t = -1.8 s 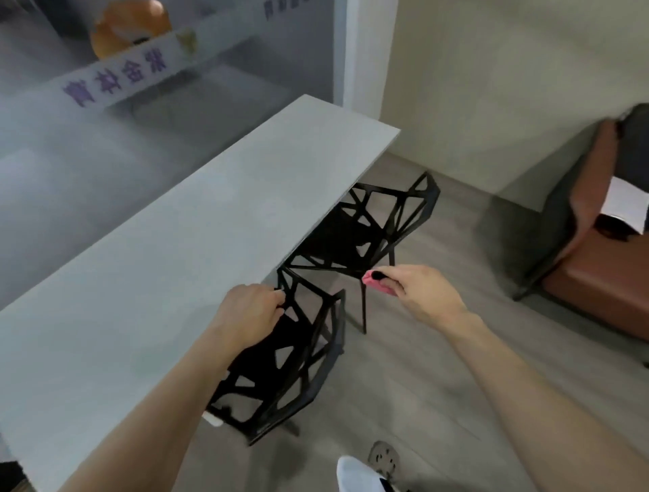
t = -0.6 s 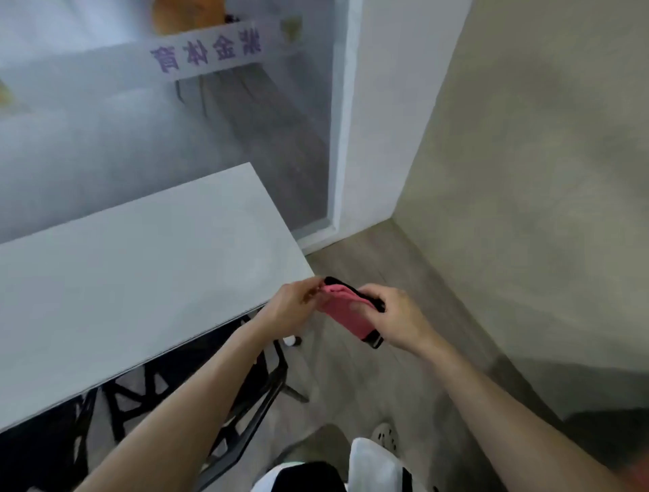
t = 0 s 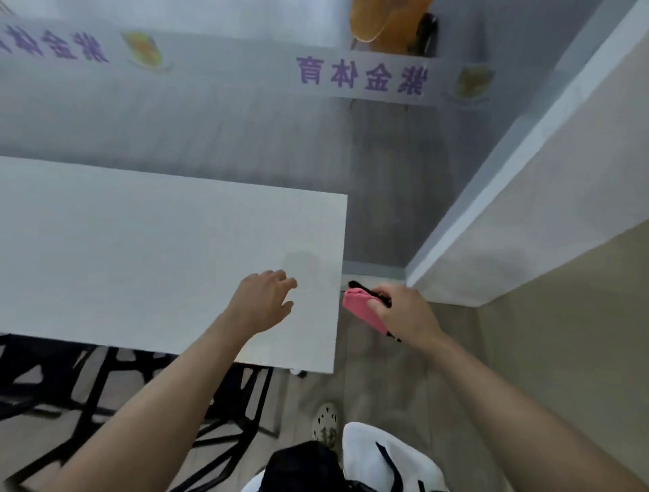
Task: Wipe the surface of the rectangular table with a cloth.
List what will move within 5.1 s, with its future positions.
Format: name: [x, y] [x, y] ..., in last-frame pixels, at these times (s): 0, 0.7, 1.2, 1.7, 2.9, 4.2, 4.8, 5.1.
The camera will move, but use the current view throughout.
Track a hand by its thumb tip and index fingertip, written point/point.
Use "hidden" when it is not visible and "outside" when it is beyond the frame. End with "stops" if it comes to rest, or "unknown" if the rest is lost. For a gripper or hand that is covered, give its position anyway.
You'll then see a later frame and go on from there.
pink cloth with black trim: [367, 309] [319, 193] [297, 198] [280, 193] [309, 195] [242, 189] [203, 184] [223, 187]
left hand: [293, 299]/[295, 281] [292, 264]/[278, 232] [283, 258]/[266, 207] [282, 257]/[266, 206] [282, 256]/[266, 207] [260, 240]/[250, 208] [204, 238]/[181, 194] [205, 239]/[183, 195]
right hand: [370, 300]/[367, 295] [337, 198]/[319, 186] [285, 209]/[298, 192] [262, 202]/[278, 190] [300, 192]/[307, 192] [247, 190]/[243, 185] [204, 183]/[208, 183] [228, 186]/[230, 188]

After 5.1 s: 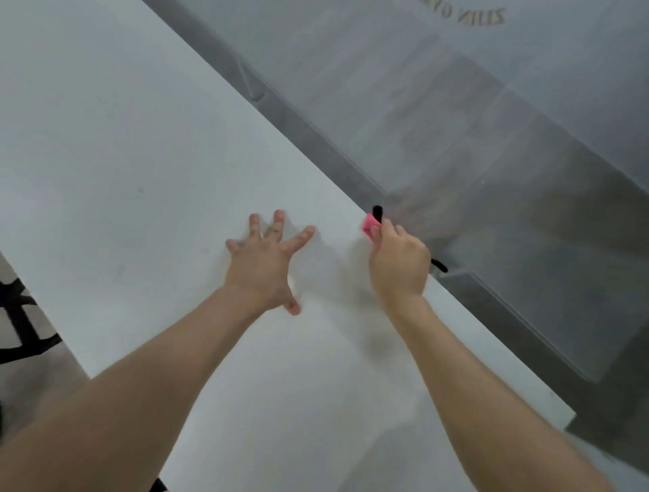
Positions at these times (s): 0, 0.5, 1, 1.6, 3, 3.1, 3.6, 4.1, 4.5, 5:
pink cloth with black trim: [379, 230] [374, 222] [393, 238] [350, 202] [227, 88] [196, 59] [320, 177] [298, 156] [386, 237] [496, 338]
left hand: [303, 311]/[315, 219] [302, 308]/[313, 218] [299, 305]/[311, 216] [280, 271]/[288, 194] [244, 244]/[234, 146] [244, 243]/[233, 145] [241, 246]/[233, 147] [241, 247]/[237, 157] [341, 339]/[340, 265] [337, 364]/[348, 274]
right hand: [387, 235]/[389, 237] [384, 236]/[382, 229] [400, 243]/[401, 244] [361, 209]/[354, 180] [244, 92]/[232, 75] [212, 64]/[206, 64] [331, 189]/[321, 155] [323, 178]/[303, 138] [405, 258]/[394, 222] [523, 374]/[505, 337]

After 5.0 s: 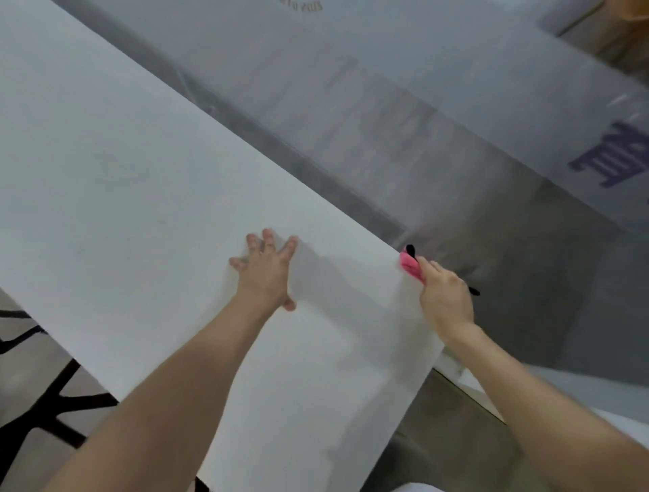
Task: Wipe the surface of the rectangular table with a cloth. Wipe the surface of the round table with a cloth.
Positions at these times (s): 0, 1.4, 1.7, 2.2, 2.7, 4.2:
pink cloth with black trim: [416, 267] outside outside outside outside hidden
left hand: [290, 306]/[290, 230] outside outside outside unknown
right hand: [437, 288]/[423, 265] [407, 487]/outside outside outside outside outside

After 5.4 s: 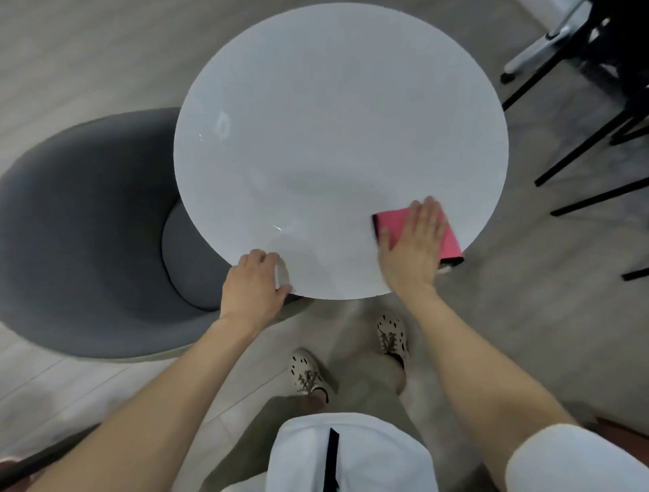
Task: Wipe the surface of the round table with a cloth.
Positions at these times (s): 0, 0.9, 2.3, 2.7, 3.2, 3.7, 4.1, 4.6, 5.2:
pink cloth with black trim: [417, 237] [384, 259] [328, 250] [269, 237] [286, 216] [307, 213] [435, 176] [451, 198] [466, 154]
left hand: [286, 286]/[274, 263] [360, 290]/[322, 279] [226, 263]/[231, 253] [215, 269]/[232, 246] [244, 278]/[211, 251] [300, 293]/[272, 286] [357, 282]/[327, 275] [421, 261]/[400, 247] [453, 226]/[403, 229]
right hand: [387, 227]/[421, 205] [368, 284]/[354, 243] [302, 263]/[316, 222] [237, 245]/[255, 208] [261, 231]/[263, 192] [303, 241]/[273, 218] [436, 205]/[403, 182] [453, 224]/[419, 204] [476, 178]/[440, 163]

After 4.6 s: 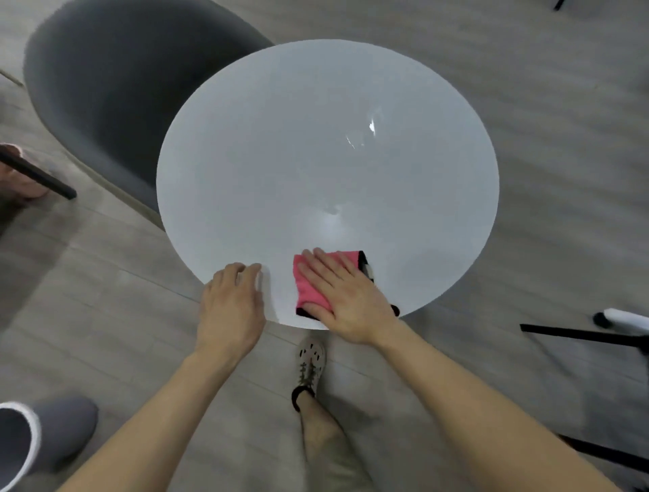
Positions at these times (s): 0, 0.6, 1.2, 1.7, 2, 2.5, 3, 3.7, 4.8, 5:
pink cloth with black trim: [331, 284] [387, 272] [406, 245] [371, 252] [431, 168] [455, 168] [427, 157] [434, 139] [395, 117] [336, 131]
left hand: [253, 296]/[254, 268] [305, 304]/[275, 262] [326, 296]/[275, 244] [326, 294]/[272, 242] [328, 293]/[272, 240] [279, 267]/[231, 214] [280, 269]/[232, 217] [256, 228]/[209, 185] stops
right hand: [304, 301]/[304, 258] [368, 295]/[358, 253] [387, 268]/[376, 225] [358, 274]/[339, 239] [405, 170]/[423, 144] [429, 162]/[454, 145] [406, 163]/[421, 137] [411, 141]/[437, 119] [374, 121]/[388, 97] [316, 135]/[332, 109]

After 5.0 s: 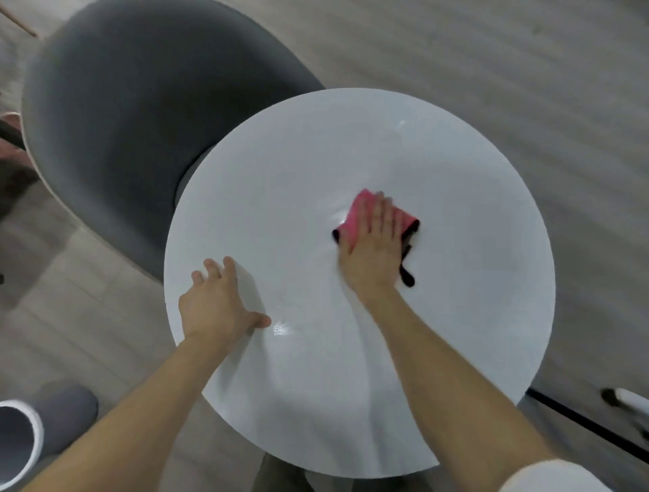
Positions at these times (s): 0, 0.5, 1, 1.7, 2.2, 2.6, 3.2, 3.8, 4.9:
pink cloth with black trim: [376, 225] [444, 257] [349, 284] [326, 281] [360, 258] [449, 224] [483, 251] [348, 406] [385, 411]
left hand: [272, 323]/[225, 265] [274, 320]/[227, 260] [239, 332]/[229, 291] [265, 353]/[234, 269] [264, 354]/[229, 267] [264, 353]/[228, 267] [266, 350]/[233, 264] [185, 337]/[191, 325] [229, 368]/[213, 368]
right hand: [352, 227]/[376, 196] [406, 251]/[448, 229] [345, 309]/[344, 296] [296, 291]/[321, 259] [337, 261]/[361, 232] [432, 221]/[454, 192] [459, 242]/[478, 216] [319, 395]/[350, 364] [356, 403]/[376, 368]

